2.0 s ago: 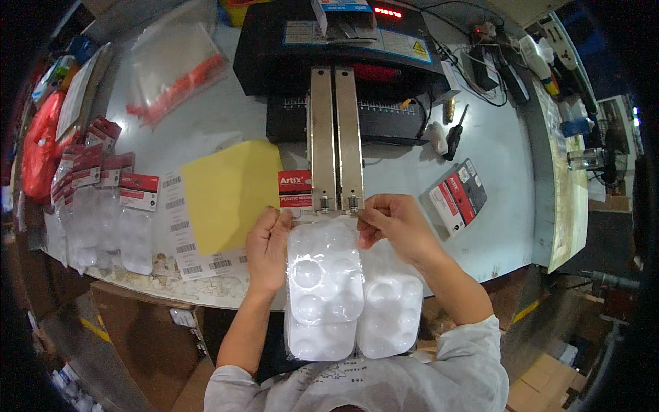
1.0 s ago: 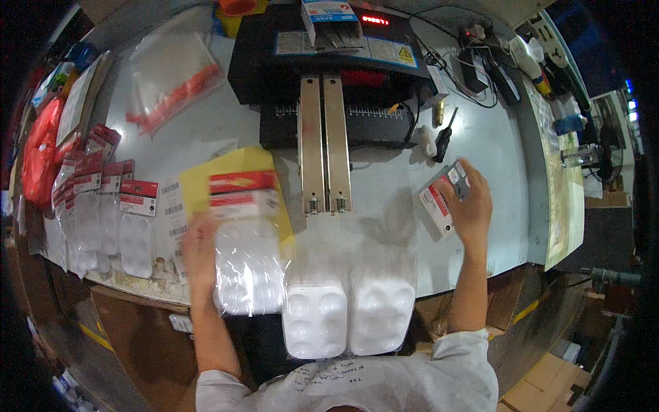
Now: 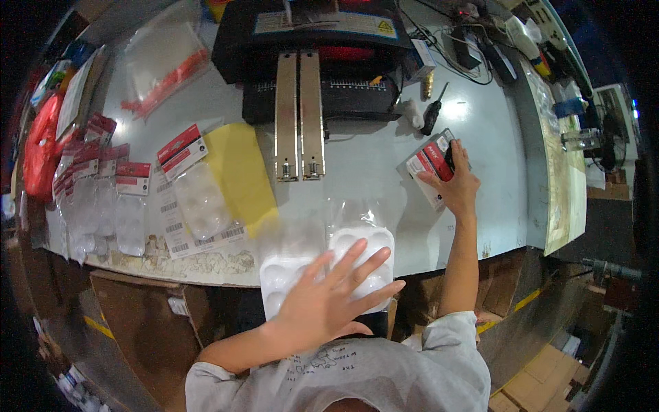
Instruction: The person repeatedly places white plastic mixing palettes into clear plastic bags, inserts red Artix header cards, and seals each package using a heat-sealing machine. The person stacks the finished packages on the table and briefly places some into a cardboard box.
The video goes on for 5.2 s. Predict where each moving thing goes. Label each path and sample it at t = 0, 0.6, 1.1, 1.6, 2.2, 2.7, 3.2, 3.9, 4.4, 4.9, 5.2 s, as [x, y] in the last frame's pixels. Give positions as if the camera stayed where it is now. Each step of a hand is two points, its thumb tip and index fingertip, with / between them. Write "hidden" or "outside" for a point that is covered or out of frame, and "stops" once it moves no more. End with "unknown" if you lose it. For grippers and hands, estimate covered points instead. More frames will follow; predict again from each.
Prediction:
white palette in clear bag: [286, 286] [293, 302] [294, 306] [297, 302] [297, 244] [171, 241] stops
red Artix header card: [432, 168] [337, 232] [324, 240] [299, 224] [295, 165] [177, 185] stops
white palette in clear bag: hidden hidden hidden hidden [295, 298] [295, 298] [334, 309] [294, 297] [299, 285] [297, 241] [297, 246]
red Artix header card: hidden hidden hidden hidden hidden [433, 170] [401, 225] [308, 223] [298, 207] [292, 166] [294, 171]
left hand: [363, 318]/[384, 277] [282, 269]/[284, 276] [289, 261]/[296, 262] [263, 245]/[274, 252] [265, 189]/[271, 200] [312, 234]/[297, 224] [305, 259]/[309, 250] [259, 243]/[271, 250] [265, 223]/[272, 230] [259, 184]/[260, 203] [261, 186]/[263, 202]
right hand: [419, 177]/[456, 143] [348, 252]/[349, 210] [319, 252]/[329, 232] [350, 244]/[348, 253] [333, 178]/[330, 185] [418, 182]/[454, 147] [400, 247]/[401, 204] [349, 252]/[352, 250] [338, 220]/[339, 234] [331, 176]/[327, 189] [333, 181]/[331, 192]

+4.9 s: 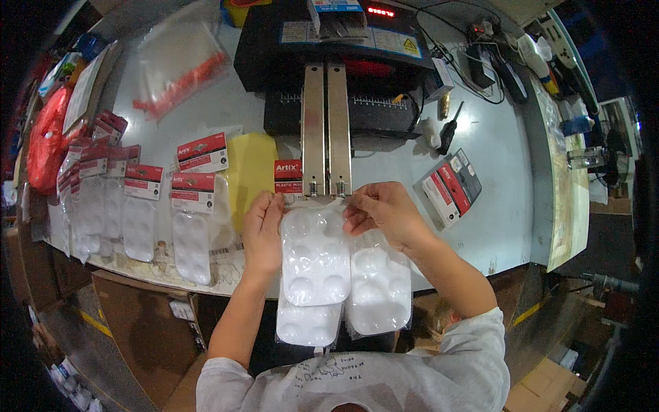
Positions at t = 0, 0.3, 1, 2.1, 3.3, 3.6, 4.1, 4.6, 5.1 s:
white palette in clear bag: [316, 256] [316, 261] [172, 210] stops
red Artix header card: [311, 180] [313, 185] [150, 215] stops
white palette in clear bag: [308, 317] [308, 317] [308, 317] [339, 316] [281, 261] [220, 222] stops
red Artix header card: hidden hidden [444, 184] [367, 257] [272, 182] [190, 171] stops
white palette in clear bag: hidden hidden hidden hidden [313, 307] [313, 307] [333, 313] [331, 310] [337, 309]
red Artix header card: hidden hidden hidden hidden hidden [442, 184] [371, 257] [351, 254] [354, 253]
left hand: [278, 197]/[278, 216] [280, 199]/[281, 215] [276, 234]/[255, 222] [320, 275]/[322, 274] [240, 204]/[244, 209] [273, 253]/[254, 241] [314, 278]/[319, 274] [312, 266]/[314, 267] [314, 268]/[323, 269]
right hand: [352, 193]/[346, 205] [354, 198]/[350, 209] [434, 188]/[466, 158] [370, 282]/[377, 255] [417, 182]/[421, 163] [437, 193]/[467, 160] [375, 278]/[378, 240] [352, 270]/[361, 249] [355, 264]/[362, 242]

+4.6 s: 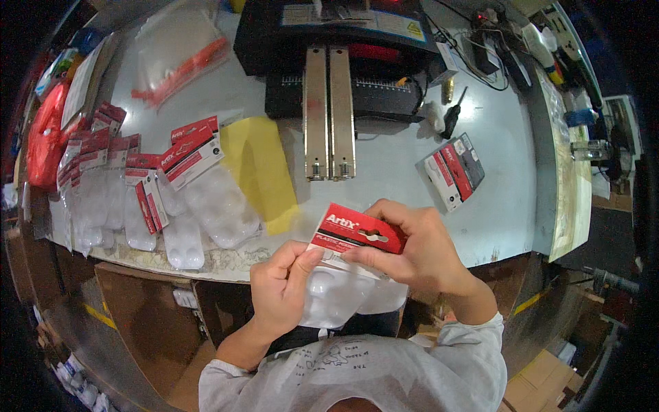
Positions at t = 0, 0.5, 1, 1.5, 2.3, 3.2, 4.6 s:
white palette in clear bag: [335, 295] [342, 294] [340, 298] [319, 280] [202, 241] stops
red Artix header card: [355, 238] [357, 237] [356, 236] [317, 208] [192, 183] stops
white palette in clear bag: hidden hidden hidden hidden [315, 287] [355, 317] [313, 285]
red Artix header card: hidden hidden hidden hidden [450, 169] [391, 260] [315, 215]
left hand: [316, 250]/[317, 251] [317, 252]/[327, 253] [309, 254]/[315, 256] [280, 223]/[286, 236] [219, 209]/[202, 201] [342, 285]/[347, 283] [278, 228]/[286, 236]
right hand: [356, 254]/[365, 232] [359, 248]/[366, 225] [368, 248]/[374, 225] [359, 230]/[357, 245] [442, 172]/[474, 147] [383, 276]/[389, 253] [359, 237]/[352, 249]

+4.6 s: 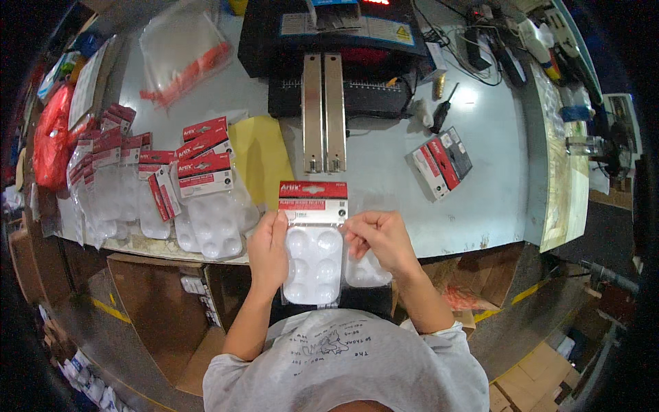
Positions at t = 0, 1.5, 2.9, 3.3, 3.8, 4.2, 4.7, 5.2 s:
white palette in clear bag: [312, 265] [260, 235] stops
red Artix header card: [313, 203] [273, 190] stops
white palette in clear bag: hidden [369, 241] [331, 270] [334, 280] [319, 268] [319, 253] [294, 230] [206, 216]
red Artix header card: hidden [432, 161] [452, 172] [354, 231] [327, 209] [315, 187] [283, 161] [198, 162]
left hand: [282, 214]/[288, 222] [345, 225]/[337, 221] [318, 233]/[328, 224] [320, 245]/[325, 246] [293, 231]/[299, 232] [285, 202]/[288, 212] [251, 175]/[256, 180] [298, 236]/[287, 234]
right hand: [352, 222]/[346, 232] [443, 157]/[462, 137] [429, 178]/[438, 161] [351, 230]/[356, 217] [364, 227]/[366, 224] [354, 200]/[350, 210] [393, 155]/[401, 147] [430, 148]/[460, 119]

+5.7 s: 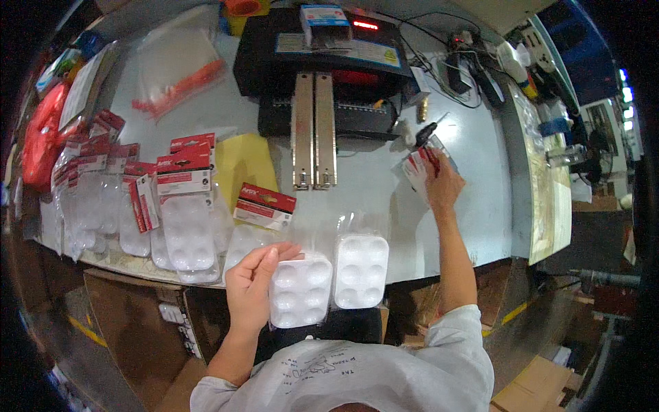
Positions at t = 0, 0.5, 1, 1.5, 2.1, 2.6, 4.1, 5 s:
white palette in clear bag: [189, 232] [189, 232] [189, 232] [189, 232] [189, 232] [159, 227] [143, 214] [143, 214]
red Artix header card: [184, 173] [184, 173] [184, 173] [184, 173] [184, 173] [143, 176] [125, 169] [125, 169]
white palette in clear bag: [300, 290] [320, 304] [328, 301] [307, 291] [293, 247] [183, 219] [168, 203] [168, 203]
red Artix header card: [424, 173] [339, 250] [336, 250] [310, 226] [291, 181] [175, 166] [190, 149] [190, 149]
red Artix header card: hidden hidden hidden hidden hidden [425, 169] [328, 230] [303, 224]
left hand: [274, 252]/[285, 247] [311, 270]/[311, 270] [313, 269]/[312, 272] [269, 240]/[280, 249] [254, 195]/[251, 194] [236, 235]/[227, 196] [295, 262]/[302, 262] [272, 246]/[278, 249]
right hand: [429, 157]/[438, 149] [338, 255]/[344, 237] [331, 259]/[354, 249] [346, 247]/[343, 259] [365, 184]/[363, 185] [412, 178]/[447, 144] [336, 239]/[347, 221] [340, 241]/[344, 245]

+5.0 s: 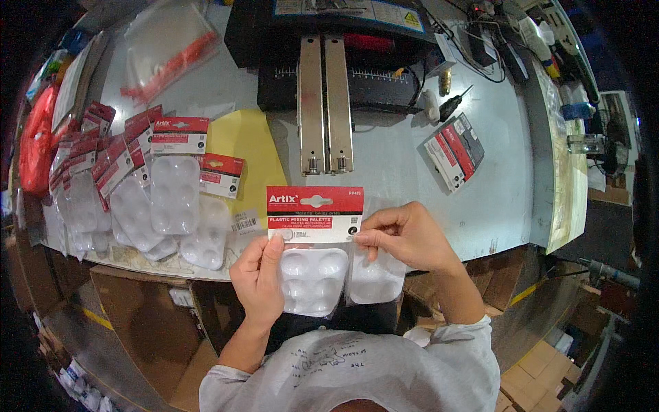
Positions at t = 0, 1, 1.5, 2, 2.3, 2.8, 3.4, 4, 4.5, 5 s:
white palette in clear bag: [311, 281] [204, 228] [204, 228] [204, 228] [204, 228] [204, 228] [204, 228] hidden hidden hidden
red Artix header card: [314, 214] [192, 169] stops
white palette in clear bag: hidden [313, 278] [312, 280] [327, 298] [328, 297] [317, 282] [321, 240] [204, 230] stops
red Artix header card: hidden [452, 153] [466, 152] [340, 247] [345, 239] [319, 214] [312, 167] [196, 168] stops
left hand: [279, 240]/[287, 242] [199, 199]/[179, 191] [291, 242]/[298, 246] [318, 260]/[317, 255] [308, 252]/[310, 253] [277, 231]/[288, 239] [280, 187]/[282, 198] [241, 218]/[221, 205] [294, 238]/[284, 234] [292, 246]/[301, 240]
right hand: [357, 233]/[361, 236] [436, 155]/[472, 122] [450, 149]/[467, 133] [348, 251]/[358, 230] [354, 245]/[363, 221] [361, 231]/[356, 238] [358, 182]/[352, 193] [441, 153]/[469, 131] [427, 172]/[467, 133] [428, 180]/[450, 149]

